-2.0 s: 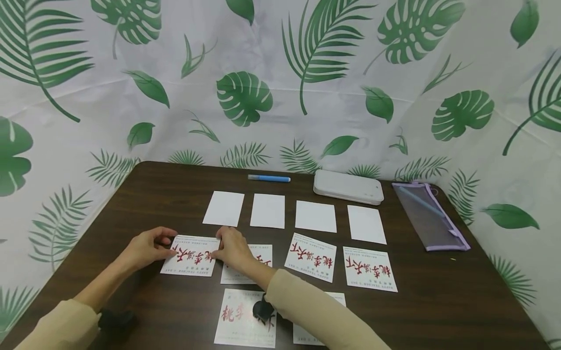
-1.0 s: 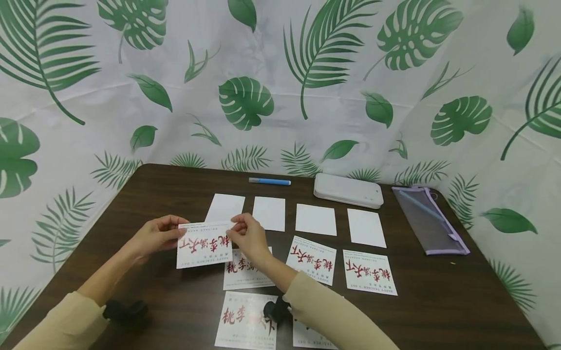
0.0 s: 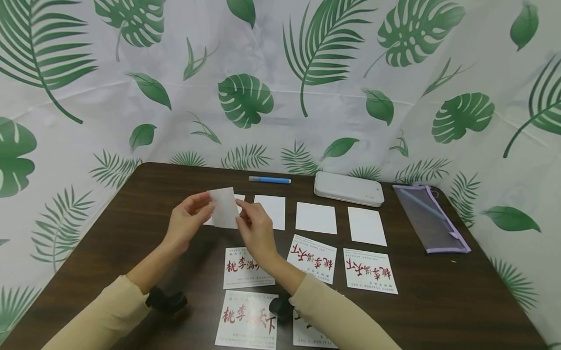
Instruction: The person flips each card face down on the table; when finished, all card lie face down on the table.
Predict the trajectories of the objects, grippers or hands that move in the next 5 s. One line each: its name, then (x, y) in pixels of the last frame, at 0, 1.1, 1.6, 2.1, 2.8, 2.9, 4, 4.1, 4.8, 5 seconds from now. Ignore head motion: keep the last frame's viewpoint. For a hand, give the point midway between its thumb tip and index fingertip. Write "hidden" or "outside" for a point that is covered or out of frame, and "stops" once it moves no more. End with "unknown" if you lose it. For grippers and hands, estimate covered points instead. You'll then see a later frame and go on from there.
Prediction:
white card with red calligraphy: (224, 208) (184, 247) (180, 253) stops
white card with red calligraphy: (249, 267) (249, 267) (249, 267) (249, 267) (249, 267) (249, 267) (249, 264) (249, 264) (252, 250) (255, 247)
left hand: (215, 200) (173, 240) (168, 248) (169, 248) (185, 242) (196, 243) (232, 256) (232, 255) (237, 233) (240, 230)
right hand: (239, 209) (212, 247) (208, 255) (208, 256) (245, 242) (254, 242) (268, 251) (269, 250) (266, 237) (251, 243)

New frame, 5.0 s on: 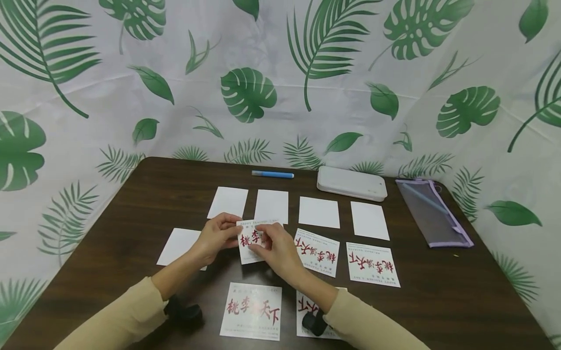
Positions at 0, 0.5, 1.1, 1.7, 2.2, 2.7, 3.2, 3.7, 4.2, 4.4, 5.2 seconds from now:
white card with red calligraphy: (259, 241) (265, 222) (257, 226) (250, 245) (248, 255) stops
left hand: (244, 224) (257, 217) (241, 220) (232, 240) (230, 250) (232, 250) (284, 239) (301, 239) (303, 242) (302, 242) (299, 233)
right hand: (256, 237) (261, 234) (279, 227) (275, 242) (274, 253) (276, 249) (331, 244) (339, 248) (339, 250) (341, 248) (339, 238)

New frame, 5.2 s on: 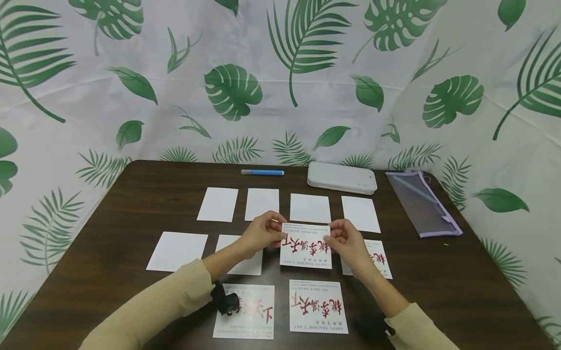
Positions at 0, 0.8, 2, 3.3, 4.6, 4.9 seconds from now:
white card with red calligraphy: (306, 245) (305, 229) (299, 243) (302, 254) stops
left hand: (289, 229) (296, 217) (281, 239) (290, 244) (345, 249) (345, 249)
right hand: (329, 233) (298, 234) (321, 243) (337, 241) (385, 250) (389, 245)

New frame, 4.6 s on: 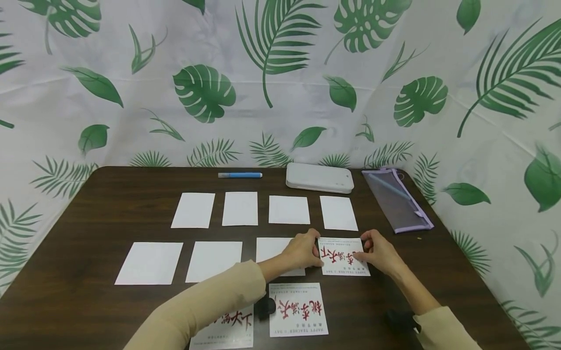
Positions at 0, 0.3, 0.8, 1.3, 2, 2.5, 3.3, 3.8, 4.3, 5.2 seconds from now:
white card with red calligraphy: (344, 257) (344, 256) (340, 249) (335, 245) (329, 226) (328, 231) (341, 253) stops
left hand: (323, 248) (324, 248) (320, 235) (318, 230) (314, 218) (309, 227) (323, 256) (318, 263) (312, 249) (209, 295)
right hand: (362, 247) (366, 243) (361, 235) (324, 248) (349, 226) (352, 231) (360, 249) (360, 251) (349, 242) (252, 294)

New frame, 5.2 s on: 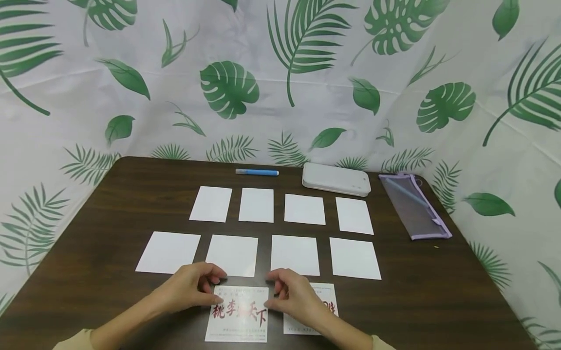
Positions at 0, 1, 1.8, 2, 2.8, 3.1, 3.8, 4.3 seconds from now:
white card with red calligraphy: (238, 313) (239, 314) (244, 301) (247, 295) (267, 256) (260, 253) (258, 253) (246, 285)
left hand: (227, 289) (225, 300) (228, 281) (230, 272) (254, 249) (260, 244) (237, 245) (225, 274)
right hand: (269, 291) (265, 302) (271, 282) (274, 271) (256, 271) (267, 260) (283, 250) (273, 278)

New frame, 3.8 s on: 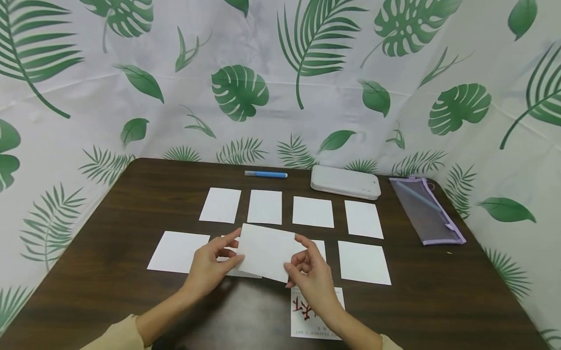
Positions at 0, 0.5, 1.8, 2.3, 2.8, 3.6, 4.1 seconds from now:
white card with red calligraphy: (266, 253) (254, 285) (247, 310) stops
white card with red calligraphy: (318, 312) (318, 312) (318, 312) (318, 312) (322, 309) (324, 309) (317, 294)
left hand: (245, 244) (233, 274) (227, 296) (284, 293) (302, 295) (303, 295) (298, 273)
right hand: (291, 251) (281, 278) (279, 296) (337, 287) (341, 296) (346, 290) (340, 275)

